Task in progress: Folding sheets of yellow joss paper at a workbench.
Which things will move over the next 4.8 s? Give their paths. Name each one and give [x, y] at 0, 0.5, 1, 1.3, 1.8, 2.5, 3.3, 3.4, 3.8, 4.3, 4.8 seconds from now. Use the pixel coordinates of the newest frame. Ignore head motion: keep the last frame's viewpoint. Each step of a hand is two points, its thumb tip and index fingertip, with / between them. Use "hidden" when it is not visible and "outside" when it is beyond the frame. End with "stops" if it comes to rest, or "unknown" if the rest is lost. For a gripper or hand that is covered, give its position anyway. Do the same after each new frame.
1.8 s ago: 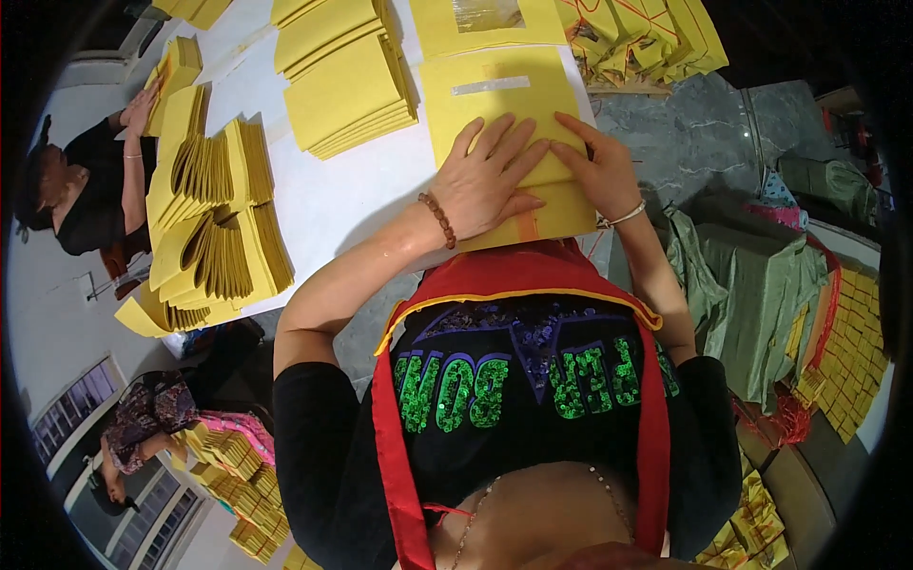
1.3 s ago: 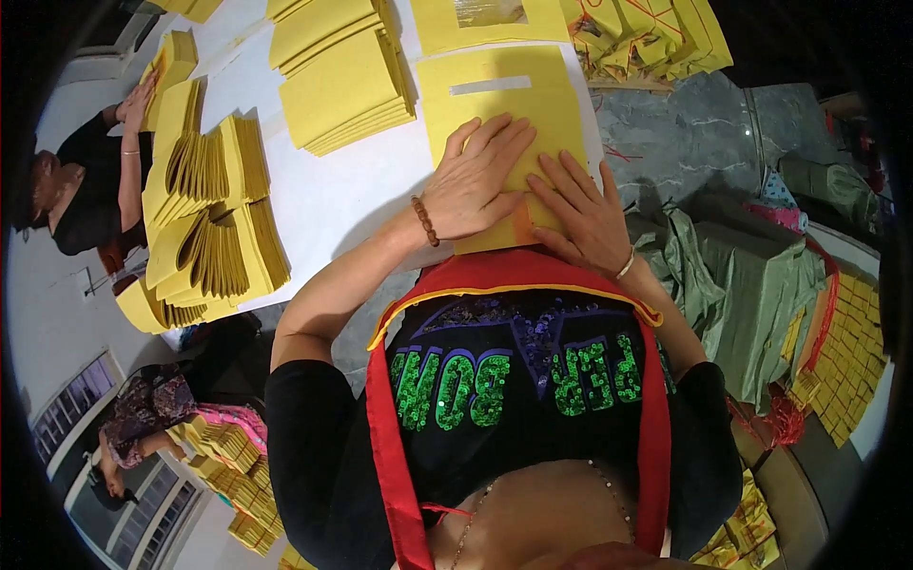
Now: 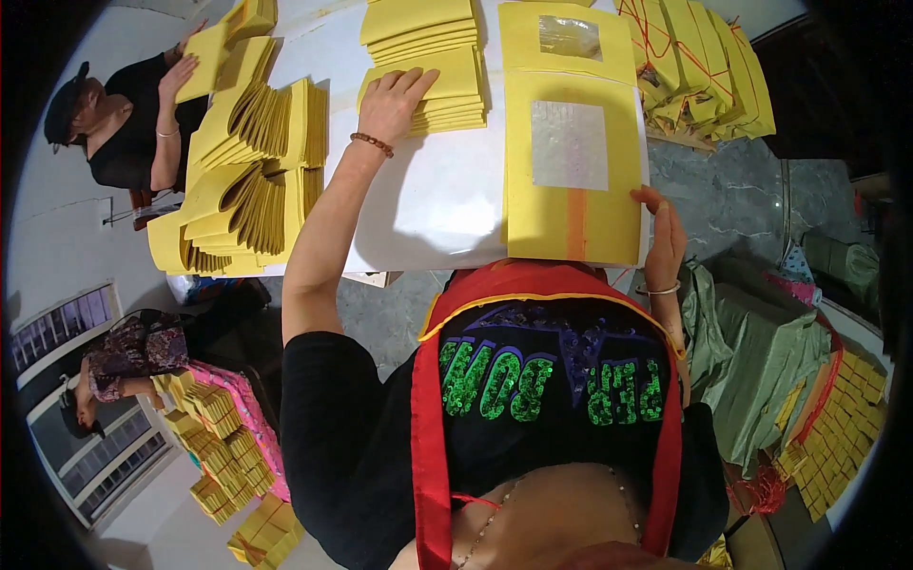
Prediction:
yellow joss paper sheet with silver foil: [572, 167] [572, 167] [572, 167] [572, 167] [569, 166] [570, 160] [570, 163] [570, 163] [572, 160] [577, 193] [579, 175]
left hand: [410, 96]/[432, 71] [436, 119]/[444, 87] [445, 123]/[442, 82] [451, 121]/[448, 79] [533, 250]/[550, 219] [530, 218]/[526, 214] [525, 203]/[528, 208] [526, 200]/[528, 206] [533, 221]/[537, 149] [520, 212]/[545, 187] [517, 191]/[518, 186]
right hand: [661, 205]/[640, 191] [655, 206]/[636, 193] [638, 206]/[633, 190] [616, 210]/[616, 194] [624, 202]/[615, 192] [652, 197]/[615, 191] [630, 208]/[620, 187] [624, 210]/[619, 188] [615, 204]/[619, 184] [622, 218]/[626, 193] [612, 215]/[614, 189]

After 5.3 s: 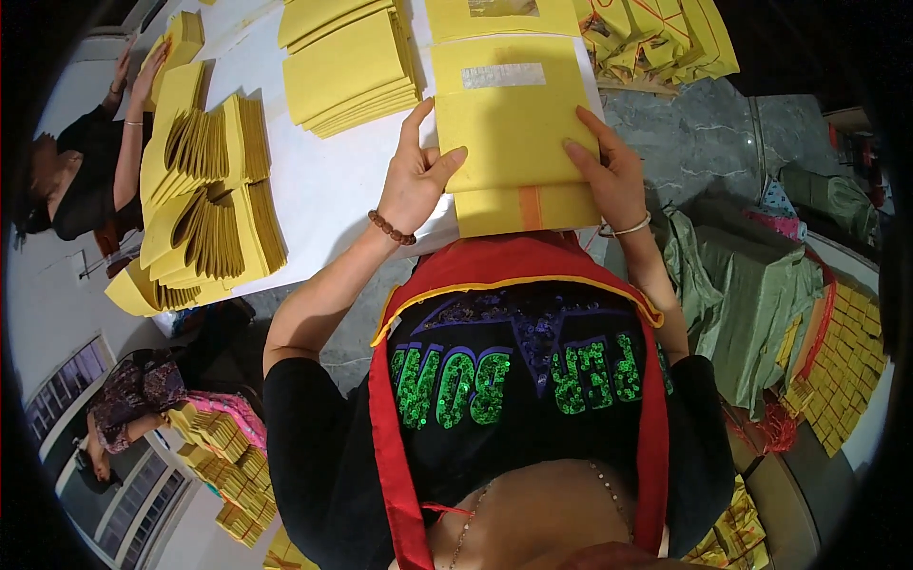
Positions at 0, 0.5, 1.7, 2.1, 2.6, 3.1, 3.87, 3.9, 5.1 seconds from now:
yellow joss paper sheet with silver foil: [514, 138] [518, 137] [513, 133] [329, 65] [344, 66] [356, 68] stops
left hand: [463, 154]/[430, 107] [485, 146]/[480, 104] [510, 162]/[531, 129] [324, 85]/[338, 50] [356, 95]/[354, 61] [370, 92]/[368, 64] [371, 99]/[367, 63] stops
right hand: [568, 147]/[574, 113] [565, 147]/[575, 114] [620, 159]/[606, 127] [626, 157]/[603, 138] [610, 156]/[590, 142] [598, 157]/[584, 141] [585, 161]/[579, 141] stops

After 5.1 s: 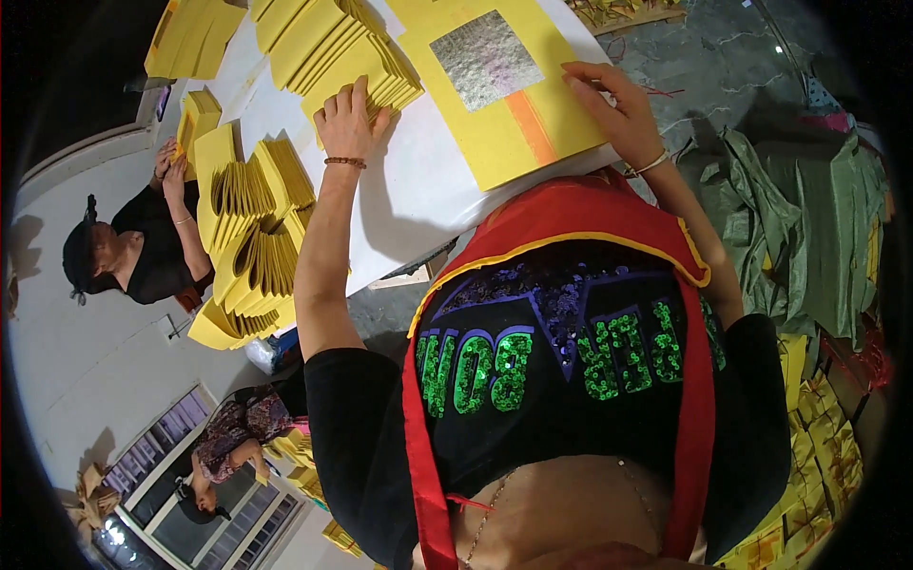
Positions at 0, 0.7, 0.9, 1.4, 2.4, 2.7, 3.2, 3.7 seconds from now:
left hand: [384, 109]/[364, 79] [390, 112]/[367, 77] [391, 109]/[368, 75] [398, 98]/[376, 65] [503, 142]/[504, 142] [499, 134]/[499, 137] [511, 149]/[518, 137] [523, 171]/[528, 141]
right hand: [579, 87]/[566, 68] [574, 87]/[561, 69] [579, 87]/[566, 70] [577, 86]/[566, 67] [614, 66]/[567, 67] [599, 94]/[570, 70] [584, 121]/[568, 85] [592, 106]/[569, 81]

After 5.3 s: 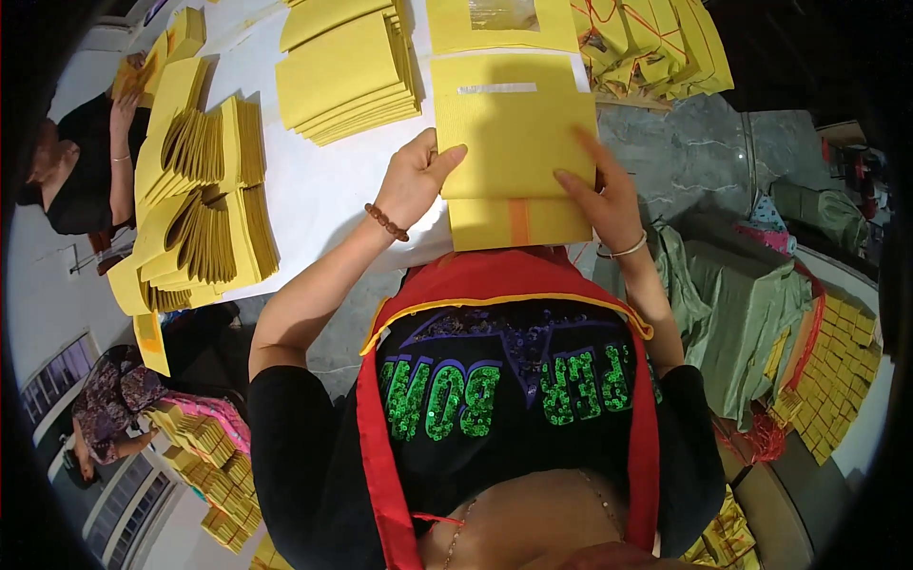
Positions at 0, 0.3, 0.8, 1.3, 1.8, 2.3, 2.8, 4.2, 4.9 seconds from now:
yellow joss paper sheet with silver foil: [516, 147] [513, 146] [519, 148] [516, 159] [515, 151] [440, 81] [352, 77] hidden hidden
stack of folded yellow joss paper: [347, 83] [347, 83] [347, 83] [347, 83] [347, 83] [347, 83] [347, 83] [317, 137] [297, 127]
left hand: [459, 150]/[457, 153] [459, 144]/[445, 141] [523, 165]/[522, 121] [526, 194]/[529, 136] [521, 209]/[530, 150] [415, 104]/[436, 58] [345, 95]/[369, 68] [329, 178]/[276, 145] [312, 166]/[258, 144]
right hand: [565, 171]/[566, 143] [561, 165]/[564, 141] [563, 167]/[566, 143] [526, 177]/[534, 126] [522, 183]/[533, 123] [621, 139]/[629, 103] [419, 47]/[417, 38] [359, 128]/[352, 55] [344, 115]/[327, 72]

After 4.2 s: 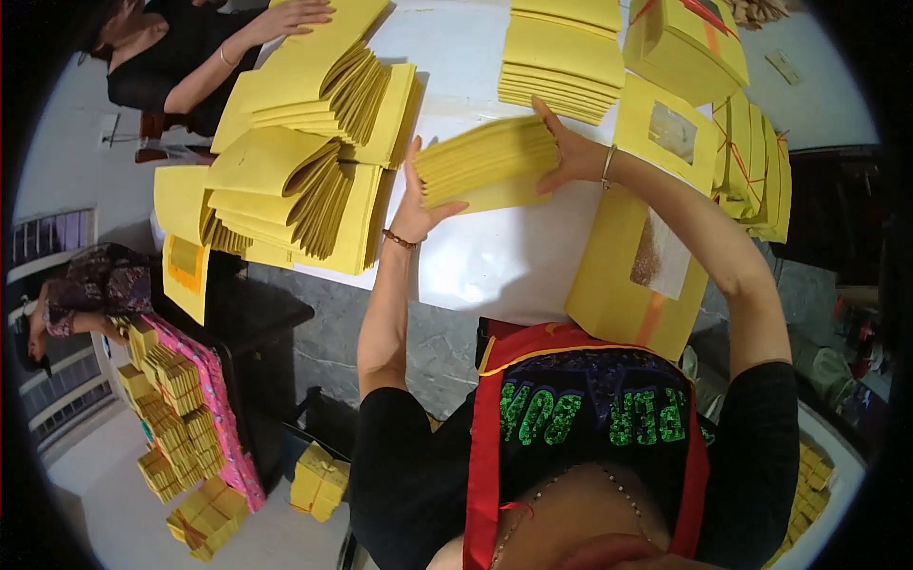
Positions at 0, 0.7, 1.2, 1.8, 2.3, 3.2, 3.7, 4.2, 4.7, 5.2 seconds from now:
stack of folded yellow joss paper: [486, 165] [478, 147] [457, 118] [479, 143] [482, 152] [486, 154] [528, 135] [529, 124] [529, 105] [532, 108]
left hand: [470, 208]/[420, 141] [460, 187]/[411, 133] [447, 166]/[427, 128] [483, 190]/[423, 131] [488, 188]/[428, 137] [450, 156]/[475, 141] [518, 136]/[523, 136] [492, 124]/[499, 129] [494, 104]/[498, 111] [498, 105]/[491, 122]
right hand: [534, 182]/[538, 99] [528, 162]/[517, 105] [513, 153]/[502, 124] [512, 190]/[498, 88] [495, 184]/[490, 110] [569, 127]/[562, 131] [558, 135]/[571, 136] [556, 127]/[557, 121] [556, 106]/[557, 102] [567, 106]/[564, 112]

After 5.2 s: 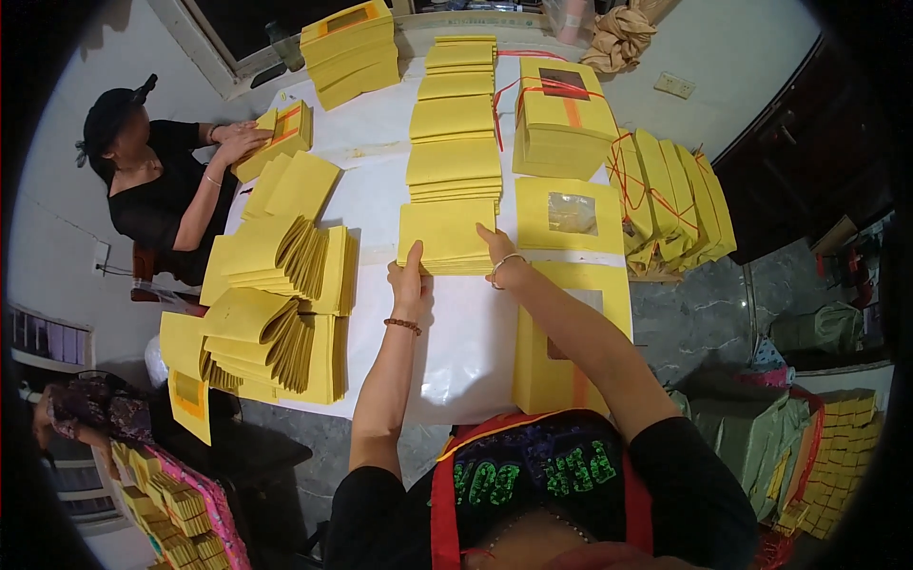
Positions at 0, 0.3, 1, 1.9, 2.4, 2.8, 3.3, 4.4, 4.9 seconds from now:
stack of unfolded foil joss paper: [572, 335] [572, 335] [572, 335] [572, 335] [572, 335] [569, 336] [573, 334] [598, 326] [615, 340]
left hand: [419, 243]/[419, 258] [418, 240]/[411, 245] [410, 235]/[404, 251] [389, 263]/[397, 265] [363, 243]/[386, 228] unknown
right hand: [475, 226]/[478, 231] [482, 211]/[477, 221] [475, 217]/[483, 215] [606, 215]/[601, 197] [625, 307]/[614, 297] [611, 309]/[599, 302] [617, 323]/[598, 312] [630, 307]/[613, 291] [619, 363]/[612, 352]

